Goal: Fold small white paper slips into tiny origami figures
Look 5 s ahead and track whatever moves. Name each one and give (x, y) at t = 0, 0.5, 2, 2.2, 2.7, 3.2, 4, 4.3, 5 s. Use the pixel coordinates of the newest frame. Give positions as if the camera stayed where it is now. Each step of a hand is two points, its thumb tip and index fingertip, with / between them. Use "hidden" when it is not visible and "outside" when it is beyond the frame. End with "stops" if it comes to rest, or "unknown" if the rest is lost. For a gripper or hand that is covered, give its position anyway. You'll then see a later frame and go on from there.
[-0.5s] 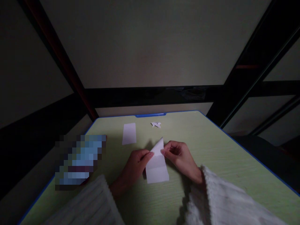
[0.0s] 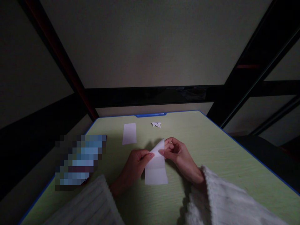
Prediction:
white paper slip: (156, 166) (158, 171) (157, 164) (156, 163) (154, 160) (155, 160) (157, 172) (158, 180) (159, 184)
left hand: (154, 154)/(148, 165) (158, 158)/(150, 169) (154, 153)/(149, 164) (153, 151)/(150, 163) (152, 150)/(151, 160) (153, 150)/(152, 160) (156, 159)/(155, 167) (161, 166)/(155, 173) (161, 168)/(158, 177)
right hand: (159, 152)/(164, 149) (161, 145)/(163, 148) (164, 142)/(164, 147) (163, 145)/(163, 147) (161, 146)/(161, 150) (160, 145)/(160, 154) (156, 156)/(162, 160) (152, 160)/(162, 163) (166, 141)/(160, 146)

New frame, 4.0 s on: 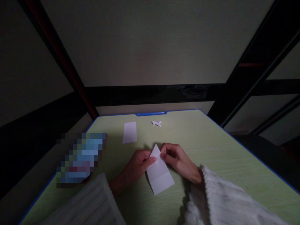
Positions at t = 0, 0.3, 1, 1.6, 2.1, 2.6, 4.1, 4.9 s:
white paper slip: (158, 171) (160, 179) (161, 184) (155, 177) (152, 169) (152, 167) (154, 171) (152, 171)
left hand: (158, 158)/(156, 166) (162, 165)/(156, 173) (163, 167)/(159, 176) (164, 173)/(161, 155) (156, 152)/(151, 165) (155, 151)/(155, 159) (149, 161)/(160, 157) (155, 153)/(159, 147)
right hand: (158, 155)/(163, 159) (154, 159)/(163, 162) (167, 140)/(162, 145) (164, 151)/(164, 151) (163, 146)/(167, 156) (162, 144)/(163, 152) (163, 146)/(160, 147) (159, 155)/(157, 151)

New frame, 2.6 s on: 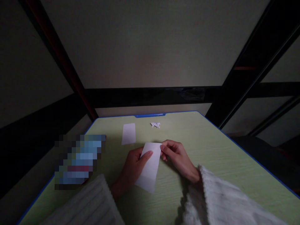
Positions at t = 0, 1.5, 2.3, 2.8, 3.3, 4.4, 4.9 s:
white paper slip: (150, 167) (152, 171) (150, 172) (151, 172) (152, 165) (154, 168) (155, 171)
left hand: (153, 152)/(153, 160) (147, 162)/(158, 157) (153, 154)/(157, 148) (152, 157)/(158, 154) (147, 157)/(158, 154) (156, 155)/(151, 163) (158, 158)/(154, 166)
right hand: (160, 145)/(160, 153) (161, 147)/(158, 148) (156, 155)/(155, 152) (156, 152)/(161, 160) (160, 148)/(163, 146) (157, 154)/(160, 160) (160, 147)/(162, 148)

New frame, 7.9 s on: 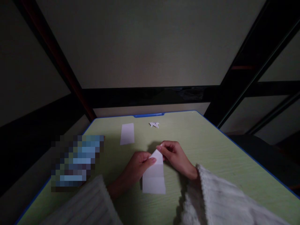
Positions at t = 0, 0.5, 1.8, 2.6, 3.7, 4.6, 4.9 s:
white paper slip: (154, 174) (154, 175) (156, 176) (158, 174) (145, 160) (143, 157) (140, 152)
left hand: (157, 159)/(155, 168) (157, 160)/(152, 169) (155, 153)/(150, 163) (154, 155)/(151, 164) (145, 148)/(145, 154) (139, 147)/(140, 152) (134, 143)/(135, 147)
right hand: (156, 146)/(160, 156) (153, 153)/(158, 157) (153, 152)/(155, 163) (156, 150)/(160, 160) (157, 150)/(159, 154) (163, 149)/(163, 153) (160, 146)/(161, 149)

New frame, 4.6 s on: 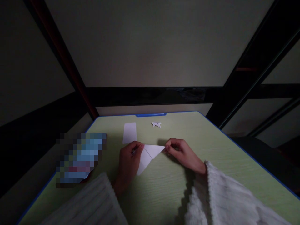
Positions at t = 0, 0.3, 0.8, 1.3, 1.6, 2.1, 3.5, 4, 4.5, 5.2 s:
white paper slip: (147, 156) (143, 151) (164, 159) (153, 146) (155, 147) (154, 163) (154, 154) (153, 157) stops
left hand: (143, 146)/(144, 151) (138, 141)/(138, 145) (160, 159)/(159, 163) (152, 147)/(149, 157) (149, 146)/(149, 150) (153, 150)/(153, 157) (152, 149)/(154, 147) (150, 149)/(154, 151) (157, 149)/(157, 159) (155, 149)/(157, 159)
right hand: (167, 148)/(167, 152) (163, 145)/(165, 148) (161, 145)/(164, 152) (161, 148)/(168, 146) (166, 141)/(166, 142) (159, 148)/(162, 147) (164, 144)/(165, 148) (161, 150)/(165, 152) stops

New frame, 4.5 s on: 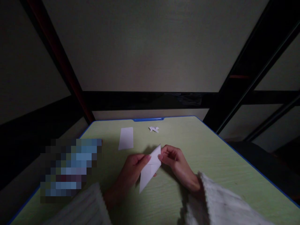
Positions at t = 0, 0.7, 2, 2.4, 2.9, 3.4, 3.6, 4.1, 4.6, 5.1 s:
white paper slip: (150, 167) (149, 167) (149, 176) (150, 177) (150, 178) (151, 177) (149, 173) (150, 167) (154, 168) (155, 163)
left hand: (153, 156)/(153, 167) (151, 156)/(153, 167) (157, 162)/(156, 171) (157, 163)/(158, 170) (157, 164)/(157, 172) (157, 163)/(156, 172) (154, 158)/(153, 168) (150, 156)/(150, 164) (146, 152)/(148, 154) (146, 151)/(147, 152)
right hand: (157, 156)/(161, 159) (157, 156)/(161, 159) (154, 155)/(155, 155) (155, 155)/(155, 156) (156, 155)/(155, 155) (156, 154)/(156, 158) (156, 151)/(155, 153) (153, 155)/(156, 158) stops

